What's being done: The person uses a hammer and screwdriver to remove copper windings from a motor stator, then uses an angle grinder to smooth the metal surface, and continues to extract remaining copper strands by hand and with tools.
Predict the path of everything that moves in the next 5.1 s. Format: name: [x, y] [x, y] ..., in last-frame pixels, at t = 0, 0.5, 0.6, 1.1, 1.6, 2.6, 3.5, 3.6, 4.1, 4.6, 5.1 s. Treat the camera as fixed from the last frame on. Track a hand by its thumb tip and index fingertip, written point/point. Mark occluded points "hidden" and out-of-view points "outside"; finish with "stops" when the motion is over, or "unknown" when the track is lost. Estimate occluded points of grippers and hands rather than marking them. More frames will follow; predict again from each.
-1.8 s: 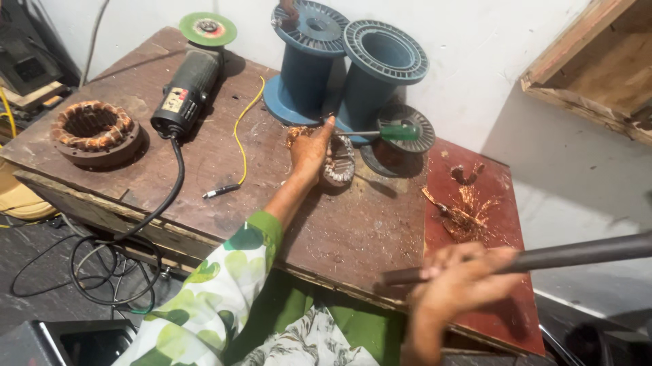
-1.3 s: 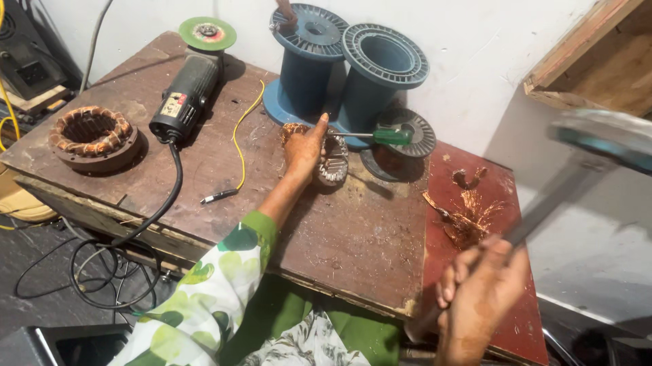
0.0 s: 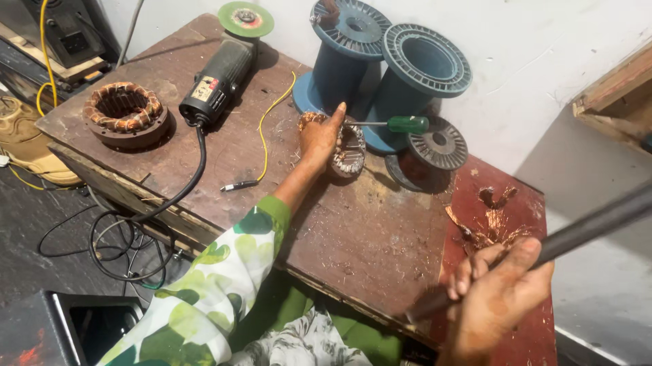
steel-handled hammer: [581, 232] [430, 225] [435, 228] [439, 271] stops
green-handled screwdriver: [387, 124] [390, 129] [394, 141] [404, 176] [387, 222] [368, 244] [386, 313] [444, 341] [433, 309] [422, 277] [411, 245]
small stator with loose copper windings: [340, 148] [343, 148] [346, 155] [353, 180] [371, 189] [369, 188] [394, 197] [396, 192] [454, 205] [442, 216] [442, 216]
left hand: [343, 107]/[341, 130] [347, 110]/[345, 132] [353, 116]/[348, 135] [368, 143]/[359, 163] [396, 174]/[379, 181] [363, 168]/[358, 188] [386, 165]/[378, 186] [392, 165]/[385, 182] [471, 191]/[462, 188] [440, 278]/[443, 253] [407, 184]/[408, 160]
right hand: [532, 246]/[508, 252] [420, 246]/[412, 259] [426, 249]/[433, 253] [445, 214]/[456, 196] [377, 230]/[392, 213] [374, 249]/[367, 265] [400, 333]/[389, 354] [438, 361]/outside unknown

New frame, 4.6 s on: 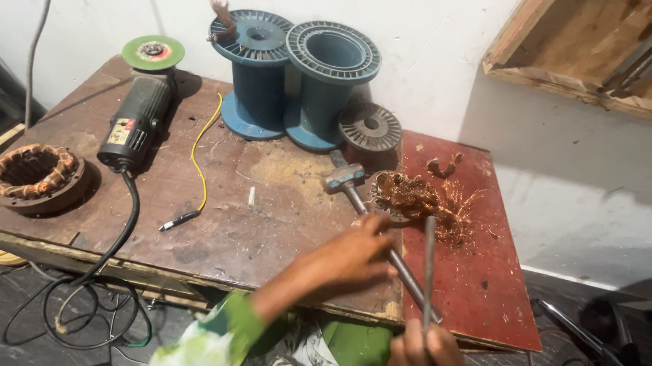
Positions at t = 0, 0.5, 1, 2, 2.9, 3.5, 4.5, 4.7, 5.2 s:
green-handled screwdriver: [381, 263] [362, 235] [260, 180] [284, 168] [326, 210] [324, 216] stops
angle grinder with green disc: [140, 110] [140, 110] [150, 95] [157, 138] [264, 202] [261, 222] [263, 226] [268, 222] [264, 217]
left hand: [400, 259]/[400, 234] [327, 178]/[325, 155] [174, 132]/[115, 106] [171, 146]/[183, 159] [278, 247]/[238, 216] [257, 267]/[223, 236] [211, 284]/[241, 278] [223, 277]/[244, 273] [220, 255]/[243, 256]

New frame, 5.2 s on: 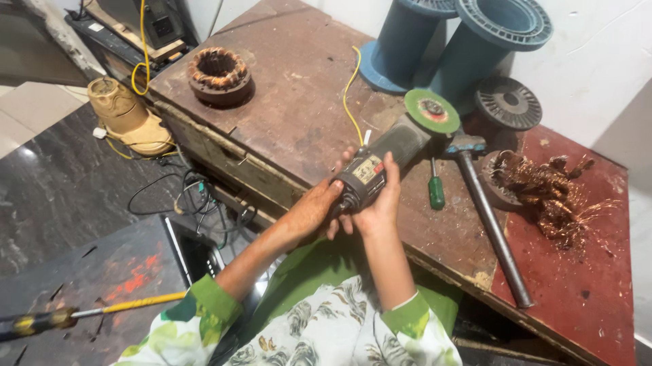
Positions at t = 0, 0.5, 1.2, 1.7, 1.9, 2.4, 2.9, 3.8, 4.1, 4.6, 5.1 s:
green-handled screwdriver: [434, 177] [434, 177] [434, 177] [434, 177] [434, 177] [434, 177] [434, 177] [434, 177] [434, 177] [459, 188] [476, 186]
angle grinder with green disc: [385, 158] [382, 158] [385, 156] [380, 156] [378, 157] [380, 157] [381, 157] [372, 159] [367, 162] [367, 168] [368, 169]
left hand: [339, 179]/[350, 189] [337, 177]/[351, 182] [336, 182]/[351, 183] [326, 184]/[338, 195] [325, 184]/[337, 192] [325, 185]/[338, 190] [325, 187]/[335, 186] [354, 180]/[344, 164] [340, 182]/[335, 159] [335, 195]/[327, 163] [337, 200]/[331, 164]
right hand: [391, 155]/[358, 150] [387, 151]/[361, 150] [385, 156]/[358, 153] [378, 157]/[352, 153] [376, 157]/[352, 152] [375, 157]/[353, 154] [374, 157]/[352, 155] [380, 163]/[342, 159] [397, 198]/[402, 192] [457, 190]/[469, 188] [482, 215]/[480, 185]

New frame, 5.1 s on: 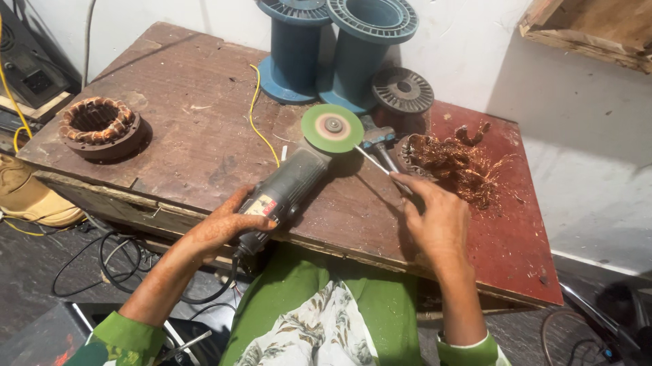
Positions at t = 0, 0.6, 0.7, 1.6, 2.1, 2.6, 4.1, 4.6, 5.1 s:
green-handled screwdriver: [392, 176] [402, 170] [401, 169] [400, 168] [400, 170] [405, 150] [403, 154] stops
left hand: [267, 226]/[257, 188] [276, 234]/[269, 176] stops
right hand: [406, 200]/[397, 173] [403, 180]/[400, 162] [402, 179]/[400, 162] [404, 181]/[400, 162] [403, 183]/[399, 164] [411, 168]/[410, 152] [426, 164]/[417, 152] [426, 171]/[417, 154] [416, 183]/[416, 162]

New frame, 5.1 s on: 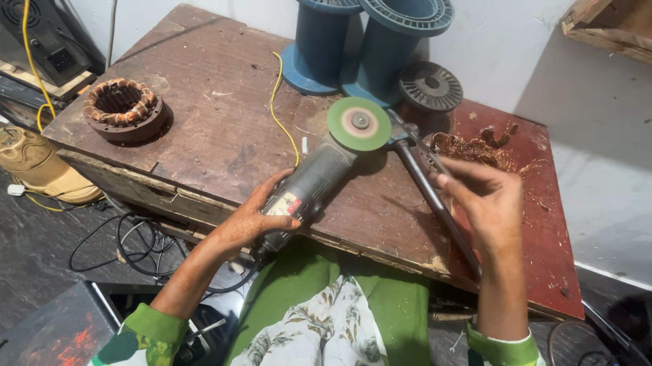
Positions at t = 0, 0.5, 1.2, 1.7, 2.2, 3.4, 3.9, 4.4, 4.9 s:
green-handled screwdriver: [431, 158] [415, 175] [419, 179] [423, 166] [422, 159] stops
right hand: [441, 184]/[443, 163] [422, 195]/[418, 181] [417, 196]/[418, 179] [440, 185]/[425, 159] [447, 178]/[424, 155] [441, 170]/[428, 155] [430, 175]/[429, 165] [435, 169]/[430, 161] [436, 173]/[431, 162]

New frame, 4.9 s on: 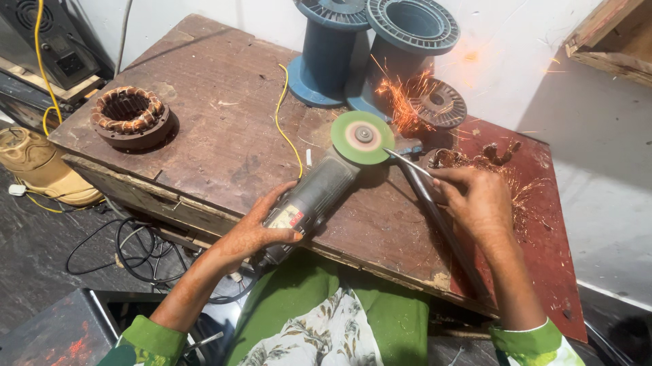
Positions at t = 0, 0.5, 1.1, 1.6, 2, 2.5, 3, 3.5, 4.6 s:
green-handled screwdriver: [427, 175] [427, 174] [428, 178] [424, 179] [435, 217] [455, 228] [419, 202] hidden hidden
right hand: [439, 188]/[434, 177] [438, 186]/[434, 174] [440, 190]/[432, 174] [435, 192]/[428, 182] [441, 239]/[428, 234] [452, 242]/[440, 240] [423, 212]/[426, 198] [452, 202]/[456, 207] [446, 197]/[450, 198]

